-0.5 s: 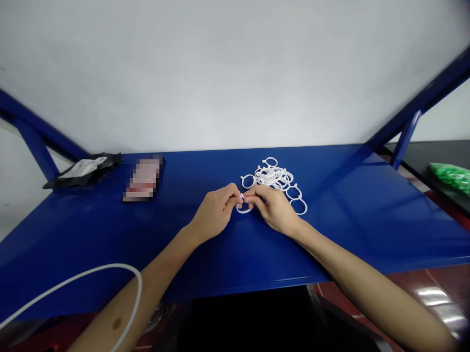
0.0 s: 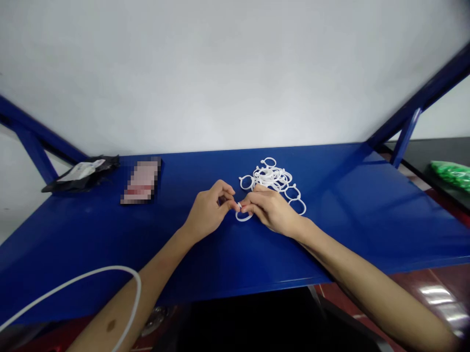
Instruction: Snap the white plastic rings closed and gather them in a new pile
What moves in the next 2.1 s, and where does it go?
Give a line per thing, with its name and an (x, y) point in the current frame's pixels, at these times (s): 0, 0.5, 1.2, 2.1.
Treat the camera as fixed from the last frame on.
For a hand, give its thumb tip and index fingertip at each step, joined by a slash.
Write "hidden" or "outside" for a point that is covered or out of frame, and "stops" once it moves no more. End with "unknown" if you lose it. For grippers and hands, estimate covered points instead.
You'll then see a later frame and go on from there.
white plastic snap ring: (243, 213) (256, 188) hidden hidden
left hand: (232, 200)/(234, 196) (232, 191)/(230, 189) (223, 186)/(220, 181) (223, 186)/(221, 181)
right hand: (245, 204)/(242, 212) (255, 181)/(252, 182) (245, 188)/(249, 170) (253, 180)/(274, 159)

